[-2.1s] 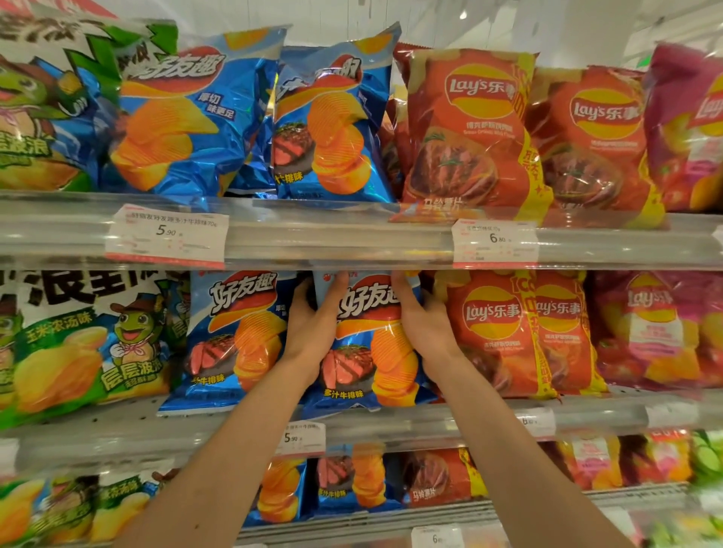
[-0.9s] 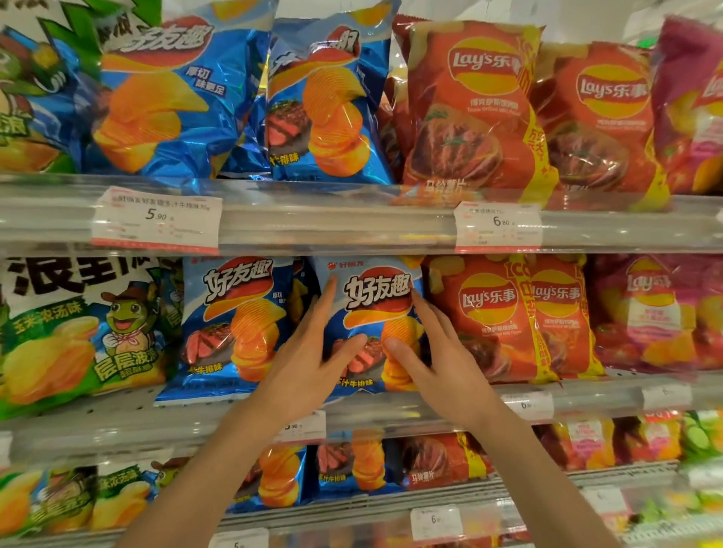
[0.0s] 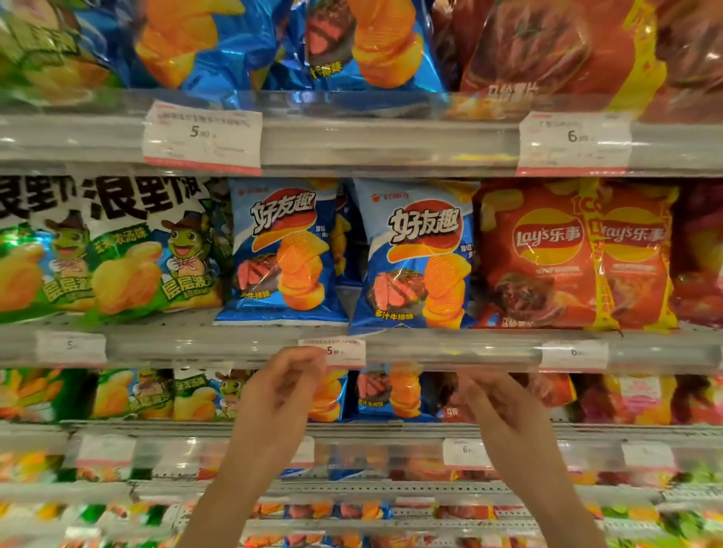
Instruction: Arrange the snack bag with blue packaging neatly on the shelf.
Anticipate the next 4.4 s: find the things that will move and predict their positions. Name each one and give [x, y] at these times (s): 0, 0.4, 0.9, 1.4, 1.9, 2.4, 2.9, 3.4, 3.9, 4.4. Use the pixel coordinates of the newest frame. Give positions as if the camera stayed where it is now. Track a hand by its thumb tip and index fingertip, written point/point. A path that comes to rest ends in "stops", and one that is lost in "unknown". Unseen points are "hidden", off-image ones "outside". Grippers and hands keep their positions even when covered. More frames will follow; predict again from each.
left hand: [316, 361]/[328, 358] [243, 320]/[251, 306] [276, 232]/[253, 211] [279, 213]/[257, 209] [254, 220]/[237, 199] [284, 251]/[231, 188] [305, 251]/[243, 190] [261, 225]/[227, 185] [276, 234]/[265, 193] [240, 262]/[231, 225]
right hand: [466, 383]/[456, 381] [424, 349]/[415, 351] [277, 230]/[314, 219] [307, 210]/[340, 210] [304, 218]/[340, 213] [366, 253]/[398, 218] [376, 272]/[427, 218] [321, 253]/[349, 210] [301, 241]/[328, 198] [306, 268]/[323, 232]

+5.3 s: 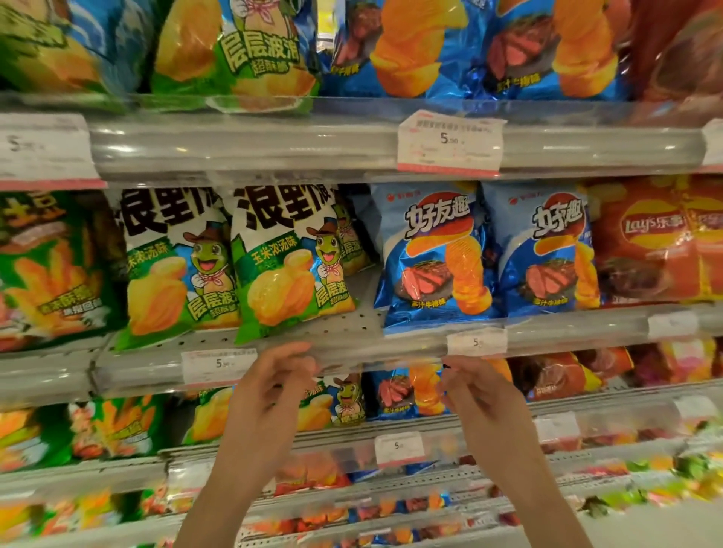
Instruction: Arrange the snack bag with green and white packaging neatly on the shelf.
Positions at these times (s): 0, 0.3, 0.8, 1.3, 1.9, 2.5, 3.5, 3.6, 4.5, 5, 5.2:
green and white turtle snack bag: [290, 260] [290, 260] [291, 257] [310, 266] [306, 270] [311, 264] [318, 264] [319, 265] [312, 263] [281, 261] [281, 261]
left hand: [307, 365]/[314, 350] [273, 331]/[276, 311] [283, 276]/[237, 224] [287, 238]/[240, 220] [272, 202]/[240, 202] [280, 220]/[247, 192] [341, 258]/[326, 214] [342, 260]/[324, 213] [296, 270]/[282, 216] [168, 343]/[181, 331] [142, 361]/[159, 352]
right hand: [448, 376]/[440, 365] [426, 362]/[415, 357] [306, 254]/[320, 239] [332, 213]/[341, 215] [328, 183]/[336, 222] [346, 219]/[367, 200] [395, 247]/[420, 210] [394, 251]/[419, 211] [340, 267]/[359, 222] [321, 360]/[314, 361] [302, 388]/[291, 389]

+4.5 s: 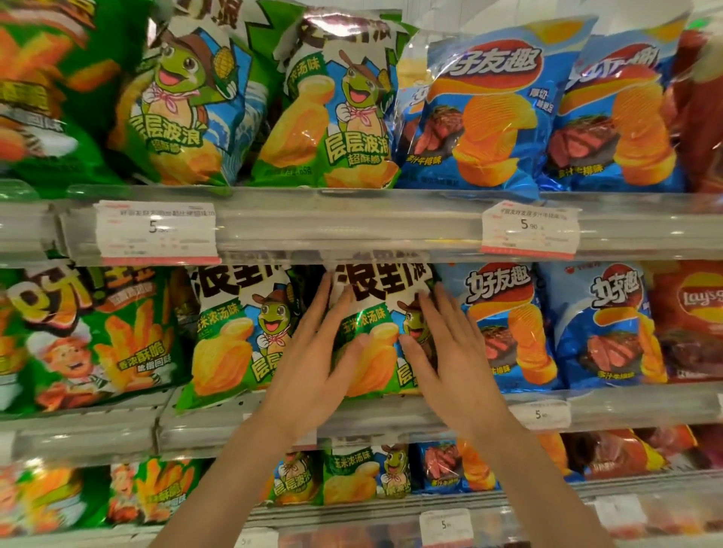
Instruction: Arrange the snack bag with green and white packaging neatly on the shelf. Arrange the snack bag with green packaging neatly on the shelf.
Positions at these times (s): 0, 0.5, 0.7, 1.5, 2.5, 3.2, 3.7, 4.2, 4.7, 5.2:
green and white turtle snack bag: [241, 334] [241, 334] [241, 334] [241, 334] [260, 335] [248, 334] [258, 332] stops
left hand: [365, 336]/[352, 283] [243, 407]/[253, 395] [214, 424]/[227, 414] [204, 351]/[174, 310] [205, 260]/[201, 261] [242, 319]/[197, 257] [271, 333]/[211, 265] [217, 324]/[207, 276] [218, 335]/[203, 284] [100, 420]/[110, 396]
right hand: [405, 334]/[420, 289] [386, 430]/[379, 431] [365, 460]/[354, 461] [278, 373]/[295, 340] [275, 272]/[309, 268] [319, 305]/[344, 275] [341, 322]/[374, 275] [282, 335]/[294, 291] [268, 345]/[286, 299] [262, 435]/[260, 431]

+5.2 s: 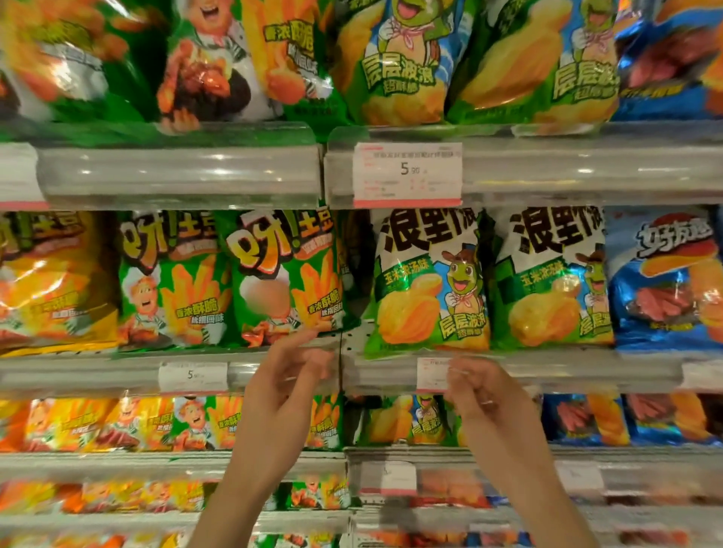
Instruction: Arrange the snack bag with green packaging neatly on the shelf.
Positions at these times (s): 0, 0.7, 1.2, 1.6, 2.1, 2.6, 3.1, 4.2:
green chef potato-stick bag: [285, 277] [285, 277] [296, 282] [297, 283] [288, 283] [290, 283] [290, 282] [258, 284]
left hand: [323, 354]/[323, 333] [227, 318]/[220, 281] [275, 267]/[232, 235] [258, 233]/[239, 229] [247, 231]/[225, 203] [274, 245]/[249, 202] [270, 277]/[256, 224] [136, 390]/[147, 363]
right hand: [450, 376]/[446, 372] [319, 309]/[321, 299] [314, 239]/[329, 235] [312, 232]/[334, 235] [312, 242]/[362, 216] [300, 264]/[328, 214] [308, 291]/[321, 233] [286, 415]/[291, 399]

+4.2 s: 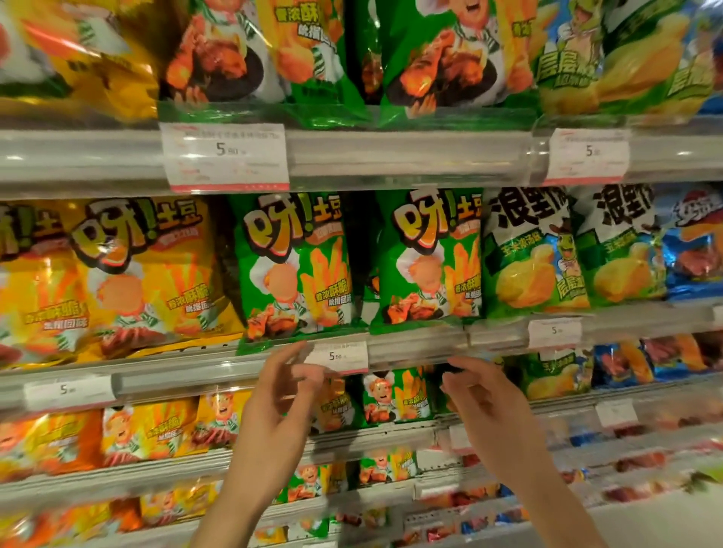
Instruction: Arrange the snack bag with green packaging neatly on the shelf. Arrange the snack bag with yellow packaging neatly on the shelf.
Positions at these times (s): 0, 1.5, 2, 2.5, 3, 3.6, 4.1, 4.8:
green chef potato-stick bag: [296, 268] [310, 274] [308, 273] [307, 273] [309, 272] [310, 271] [319, 269] [319, 271]
left hand: [318, 371]/[315, 346] [268, 226]/[243, 208] [282, 239]/[279, 205] [299, 260]/[283, 214] [338, 269]/[320, 218] [282, 262]/[260, 215] [272, 280]/[243, 235] [102, 368]/[112, 346]
right hand: [448, 379]/[446, 365] [322, 229]/[351, 220] [323, 255]/[317, 241] [366, 257]/[384, 217] [394, 268]/[433, 208] [321, 270]/[333, 223] [341, 277]/[353, 242] [280, 385]/[271, 378]

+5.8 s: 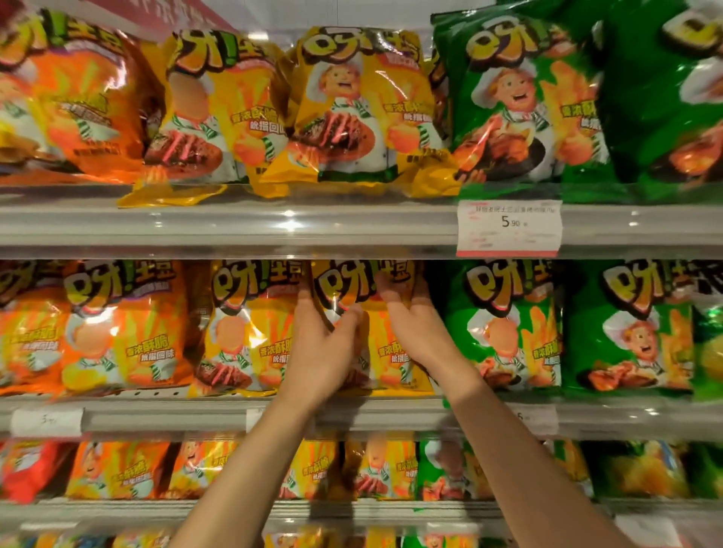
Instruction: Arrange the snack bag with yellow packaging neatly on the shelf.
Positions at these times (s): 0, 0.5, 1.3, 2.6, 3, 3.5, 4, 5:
left hand: [355, 304]/[327, 280] [347, 272]/[321, 268] [350, 287]/[331, 263] [352, 332]/[351, 296] [347, 339]/[346, 298] [304, 433]/[306, 408] [189, 437]/[200, 422] [214, 291]/[199, 277]
right hand: [384, 275]/[402, 266] [395, 278]/[409, 276] [388, 302]/[406, 264] [394, 344]/[408, 309] [397, 348]/[418, 304] [436, 443]/[436, 424] [361, 465]/[359, 449] [261, 293]/[314, 281]

